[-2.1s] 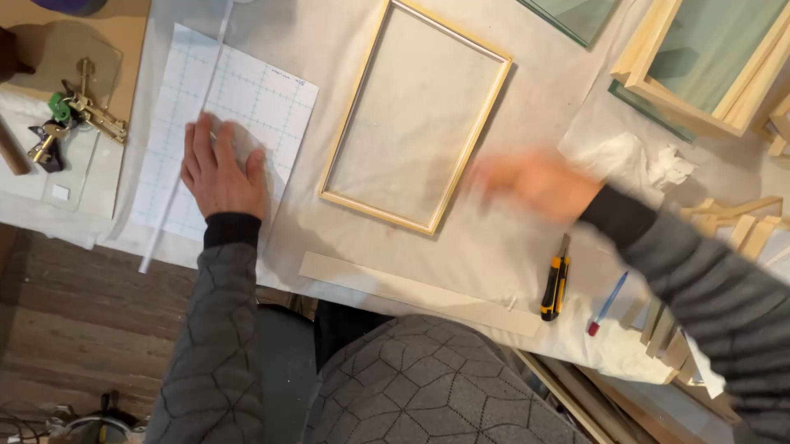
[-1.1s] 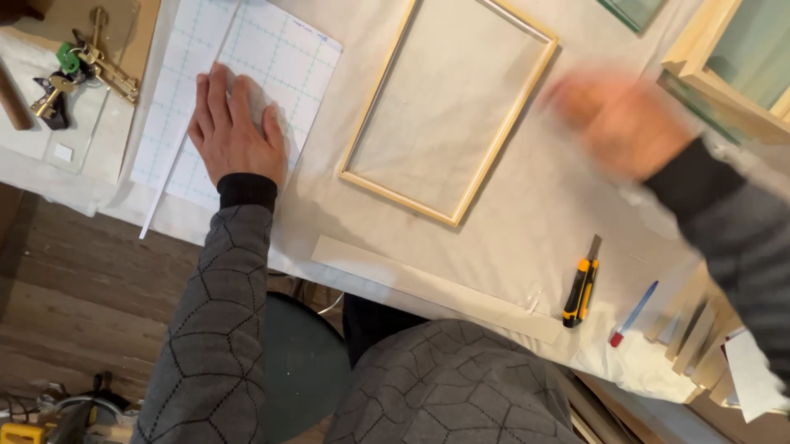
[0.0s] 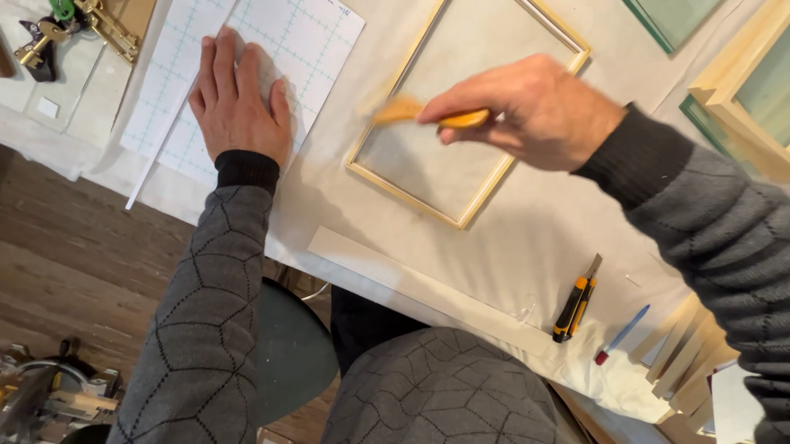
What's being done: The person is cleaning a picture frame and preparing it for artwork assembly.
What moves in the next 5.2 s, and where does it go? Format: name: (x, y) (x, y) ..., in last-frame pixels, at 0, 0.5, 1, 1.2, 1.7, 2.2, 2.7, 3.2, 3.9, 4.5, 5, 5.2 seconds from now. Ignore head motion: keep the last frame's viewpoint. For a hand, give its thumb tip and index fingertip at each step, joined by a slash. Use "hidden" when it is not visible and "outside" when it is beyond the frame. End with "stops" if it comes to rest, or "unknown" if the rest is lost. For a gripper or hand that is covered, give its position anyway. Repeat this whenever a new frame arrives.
flat brush with orange wooden handle: (426, 115) (479, 41) (521, 19) (532, 44) (528, 0) outside outside outside (579, 102) (503, 239) (573, 94) (456, 225)
right hand: (446, 141)/(423, 117) (500, 62)/(495, 62) (511, 20)/(522, 15) (517, 9)/(535, 15) unknown

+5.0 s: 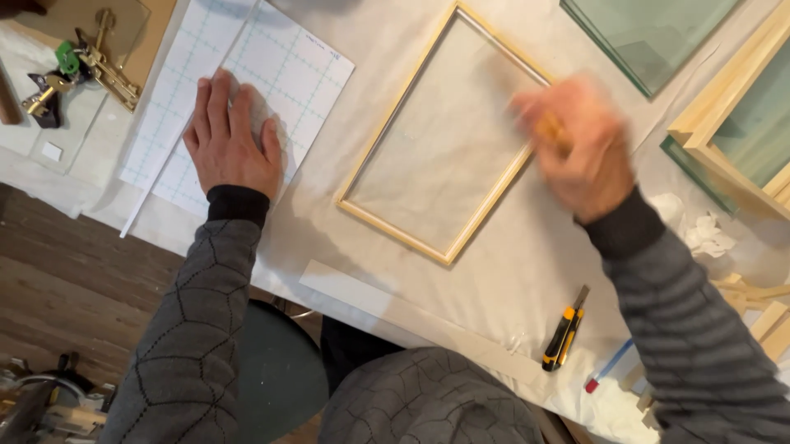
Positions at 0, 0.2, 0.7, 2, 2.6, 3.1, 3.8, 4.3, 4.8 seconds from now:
light wooden picture frame with glass: (452, 134) (452, 134) (452, 134) (452, 134) (452, 134) (452, 134) (452, 134) (448, 130) (434, 126)
flat brush with orange wooden handle: (549, 127) (441, 252) (368, 352) (416, 246) (532, 248) (535, 261) stops
left hand: (271, 120)/(247, 88) (269, 121)/(244, 87) (263, 113)/(237, 79) (241, 79)/(221, 38) (343, 128)/(345, 108) (364, 113)/(363, 88) (398, 62)/(398, 40) (419, 36)/(428, 8) (521, 60)/(511, 38)
right hand: (509, 138)/(502, 133) (447, 221)/(427, 221) (411, 348)/(392, 341) (442, 273)/(403, 254) (492, 263)/(498, 240) (453, 238)/(470, 223) (453, 238)/(469, 223) (447, 232)/(464, 231) (396, 228)/(380, 217)

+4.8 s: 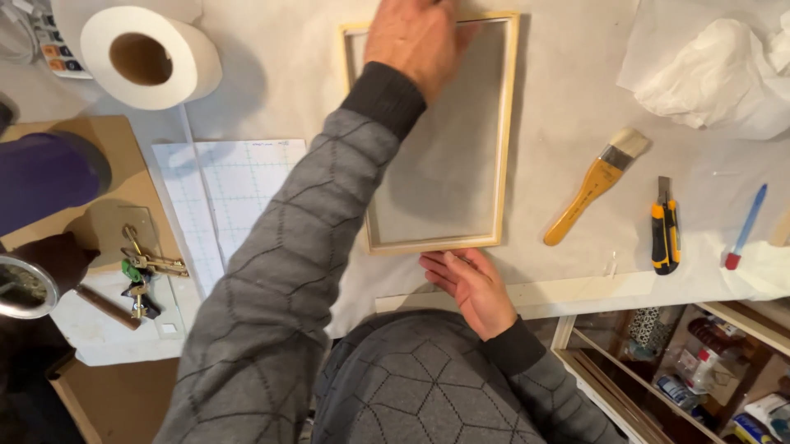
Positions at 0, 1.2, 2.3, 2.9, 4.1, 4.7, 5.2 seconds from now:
light wooden picture frame with glass: (433, 136) (437, 186) (443, 193) (445, 193) (437, 203) (435, 196) (434, 191)
yellow and black utility knife: (665, 231) (665, 231) (665, 231) (665, 231) (665, 231) (680, 232) (514, 300)
short thin white spacer strip: (439, 19) (439, 19) (439, 19) (439, 19) (428, 281) (449, 282) (443, 279)
left hand: (472, 30)/(447, 13) (416, 310)/(415, 280) (408, 290)/(398, 279) (426, 288)/(418, 278) (414, 290)/(399, 299) (428, 288)/(420, 285) (433, 283)/(427, 280)

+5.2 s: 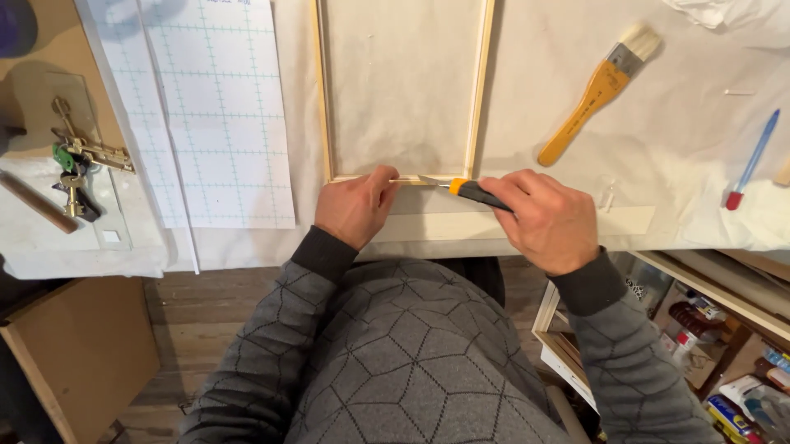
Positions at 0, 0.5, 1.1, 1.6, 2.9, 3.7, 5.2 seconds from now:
light wooden picture frame with glass: (402, 76) (401, 78) (400, 79) (402, 81) (399, 83) (400, 84) (397, 54)
yellow and black utility knife: (479, 192) (456, 189) (453, 183) (450, 195) (449, 199) (541, 171) hidden
short thin white spacer strip: (407, 178) (404, 177) (405, 175) (403, 176) (402, 178) (411, 185) (315, 192)
left hand: (397, 183)/(391, 179) (399, 183)/(395, 180) (401, 183)/(396, 181) (398, 183)/(394, 177) (397, 186)/(390, 182) (403, 187)/(392, 187) (311, 198)/(303, 195)
right hand: (495, 205)/(487, 181) (479, 202)/(467, 181) (472, 193)/(466, 174) (476, 204)/(464, 186) (477, 209)/(463, 189) (536, 191)/(546, 168) (487, 6)/(500, 1)

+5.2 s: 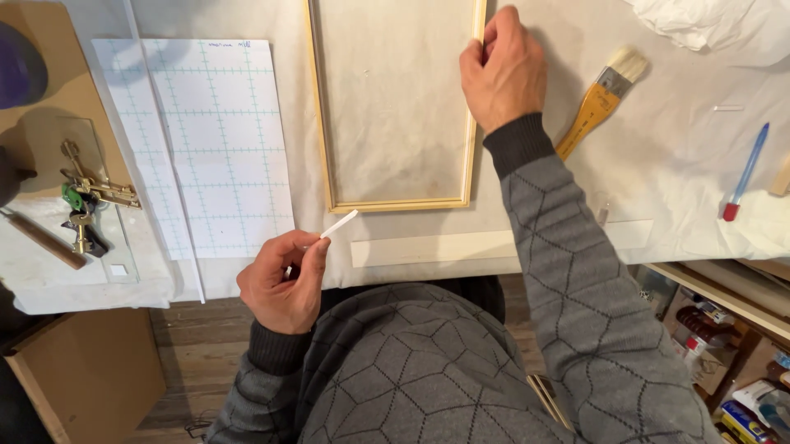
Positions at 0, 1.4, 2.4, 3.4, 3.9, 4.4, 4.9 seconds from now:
light wooden picture frame with glass: (395, 94) (404, 151) stops
yellow and black utility knife: hidden (563, 256) (559, 296) (511, 298) (491, 292) (488, 292) (484, 290)
short thin white spacer strip: (323, 234) (462, 282) (502, 302) (436, 281) (429, 286) stops
left hand: (320, 239)/(312, 237) (442, 289)/(447, 286) (485, 317)/(497, 311) (475, 286)/(489, 274) (482, 283)/(498, 270) stops
right hand: (478, 44)/(491, 40) (577, 245)/(570, 221) (545, 290)/(544, 286) (507, 305)/(521, 298) (487, 300)/(504, 299) (483, 298)/(503, 299) (481, 296)/(501, 297)

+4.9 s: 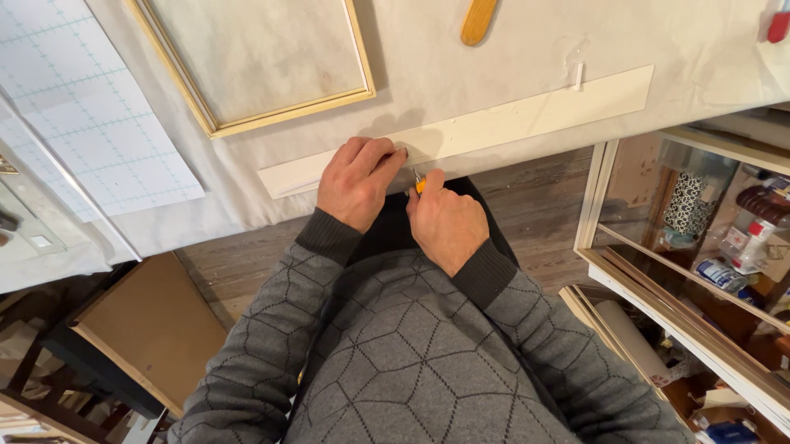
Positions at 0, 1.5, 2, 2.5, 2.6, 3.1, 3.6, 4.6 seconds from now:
yellow and black utility knife: (421, 187) (520, 82) (520, 82) (520, 82) (520, 82) (520, 82) (520, 82) hidden
short thin white spacer strip: (312, 185) (395, 142) (346, 143) (283, 92) (269, 98) (250, 101) (245, 103) (261, 116)
left hand: (391, 170)/(400, 150) (379, 167)/(383, 129) (325, 169)/(312, 130) (165, 151)/(108, 121) (170, 150)/(115, 119) (183, 148)/(132, 116) (182, 141)/(135, 110) (336, 109)/(332, 96)
right hand: (409, 192)/(434, 189) (415, 163)/(407, 143) (379, 134)/(375, 130) (354, 65)/(351, 60) (338, 71)/(333, 63) (319, 77)/(312, 68) (318, 83)/(303, 75) (349, 103)/(338, 77)

